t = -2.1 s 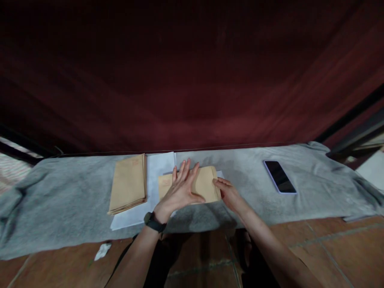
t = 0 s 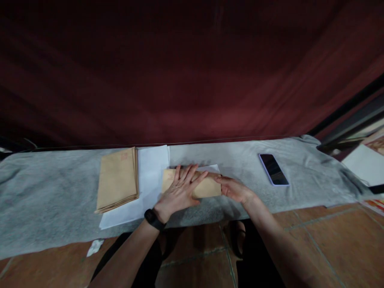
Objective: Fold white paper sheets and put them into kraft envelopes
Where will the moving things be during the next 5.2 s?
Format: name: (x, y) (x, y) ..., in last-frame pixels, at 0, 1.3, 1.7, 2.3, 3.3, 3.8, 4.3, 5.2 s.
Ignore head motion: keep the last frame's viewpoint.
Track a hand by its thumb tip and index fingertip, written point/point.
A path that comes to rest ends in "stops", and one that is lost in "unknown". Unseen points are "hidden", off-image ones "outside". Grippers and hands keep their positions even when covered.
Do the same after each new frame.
kraft envelope: (196, 184) (201, 194) (197, 188) (182, 178) (177, 171) (189, 175) (194, 177) (189, 167)
folded white paper: (208, 169) (208, 169) (208, 169) (208, 180) (217, 166) (220, 171) (221, 168) (220, 173)
left hand: (201, 200)/(207, 173) (196, 208)/(209, 182) (189, 199)/(199, 172) (177, 192)/(178, 163) (174, 187)/(170, 158) (184, 189)/(183, 160) (189, 191)/(191, 162) (183, 168)/(187, 165)

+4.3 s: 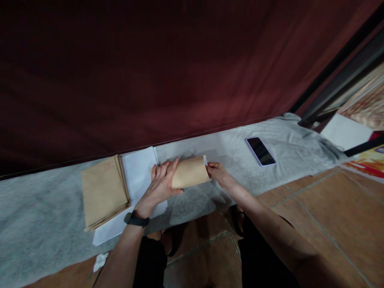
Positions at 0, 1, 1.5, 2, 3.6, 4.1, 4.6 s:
kraft envelope: (184, 174) (178, 165) (178, 164) (179, 163) (186, 162) (188, 155) (189, 166)
left hand: (182, 189)/(177, 160) (171, 167)/(175, 163) (171, 165)/(174, 164) unknown
right hand: (201, 166)/(200, 172) (200, 167)/(199, 172) (199, 169)/(199, 173) (200, 171)/(204, 173) (202, 177)/(201, 168) (204, 172)/(203, 171) (204, 174)/(203, 161)

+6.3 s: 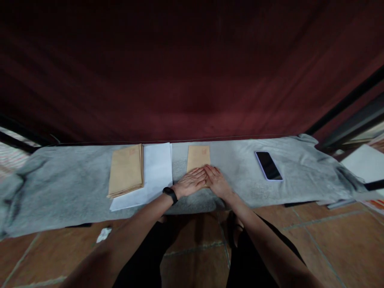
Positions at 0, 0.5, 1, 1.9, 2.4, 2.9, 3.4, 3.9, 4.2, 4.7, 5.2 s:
left hand: (205, 183)/(208, 175) (204, 200)/(206, 186) (206, 201)/(208, 185) (205, 203)/(207, 189) (199, 191)/(204, 183) (196, 185)/(200, 184) (195, 185)/(199, 183) (196, 194)/(200, 185) (196, 195)/(197, 185) (193, 195)/(195, 184) (204, 193)/(207, 181)
right hand: (208, 178)/(203, 168) (204, 188)/(200, 177) (198, 172)/(193, 165) (198, 187)/(194, 178) (202, 170)/(201, 162) (205, 185)/(199, 179) (202, 188)/(197, 181) (203, 199)/(203, 183) (204, 199)/(205, 183) (202, 199)/(201, 185) (208, 195)/(202, 184)

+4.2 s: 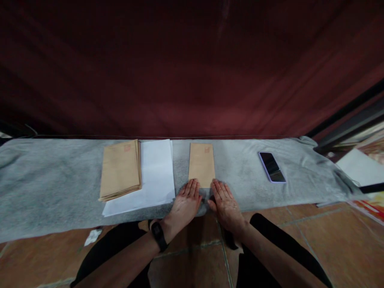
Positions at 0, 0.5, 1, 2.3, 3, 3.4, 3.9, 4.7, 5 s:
left hand: (199, 197)/(200, 186) (197, 198)/(198, 186) (209, 196)/(211, 183) (210, 170)/(213, 162) (200, 189)/(200, 177) (196, 182)/(192, 167) (201, 171)/(201, 167) (199, 178)/(198, 173) (190, 182)/(189, 175)
right hand: (208, 201)/(209, 185) (207, 202)/(205, 186) (212, 197)/(206, 185) (211, 195)/(206, 186) (212, 195)/(207, 186) (207, 190)/(206, 189) (211, 180)/(208, 178) (211, 176)/(210, 179) (214, 178)/(212, 173)

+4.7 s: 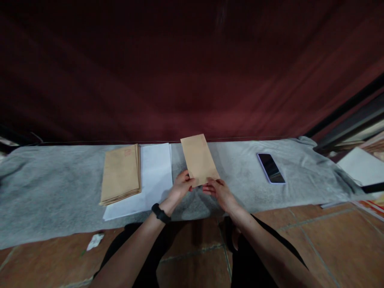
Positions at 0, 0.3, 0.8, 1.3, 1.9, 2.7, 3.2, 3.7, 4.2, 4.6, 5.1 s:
kraft envelope: (199, 160) (195, 167) stops
left hand: (198, 180)/(196, 176) (189, 185)/(188, 178) (188, 179)/(190, 174) (202, 163)/(203, 155) (203, 163)/(206, 155) (204, 188)/(208, 177) (206, 202)/(208, 187) (209, 209)/(210, 191) (209, 212)/(208, 193) (208, 216)/(210, 194) (207, 218)/(207, 196)
right hand: (209, 178)/(209, 182) (213, 180)/(210, 176) (197, 200)/(195, 184) (198, 200)/(193, 185) (203, 189)/(197, 183) (209, 183)/(203, 178) (208, 180)/(202, 176) (208, 175)/(205, 173) (192, 181)/(188, 172) (193, 170)/(192, 160) (191, 190)/(185, 184)

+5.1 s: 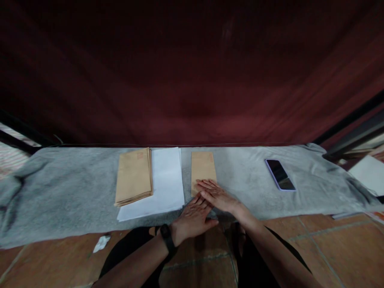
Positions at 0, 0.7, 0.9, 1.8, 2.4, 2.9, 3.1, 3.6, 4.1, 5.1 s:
kraft envelope: (203, 172) (203, 170) (203, 170) (235, 167) (253, 166) stops
white paper sheet: (158, 184) (158, 184) (158, 184) (158, 184) (158, 184) (158, 184) (158, 184) (157, 182) (170, 182) (215, 177)
left hand: (218, 223)/(217, 201) (217, 218)/(219, 200) (218, 217)/(219, 201) (218, 212)/(221, 202) (216, 210)/(220, 203) (203, 197)/(205, 187) (189, 194)/(183, 179) (177, 194)/(180, 190) (195, 199)/(196, 204) (218, 193)/(216, 180)
right hand: (202, 193)/(195, 187) (216, 183)/(215, 180) (217, 183)/(215, 176) unknown

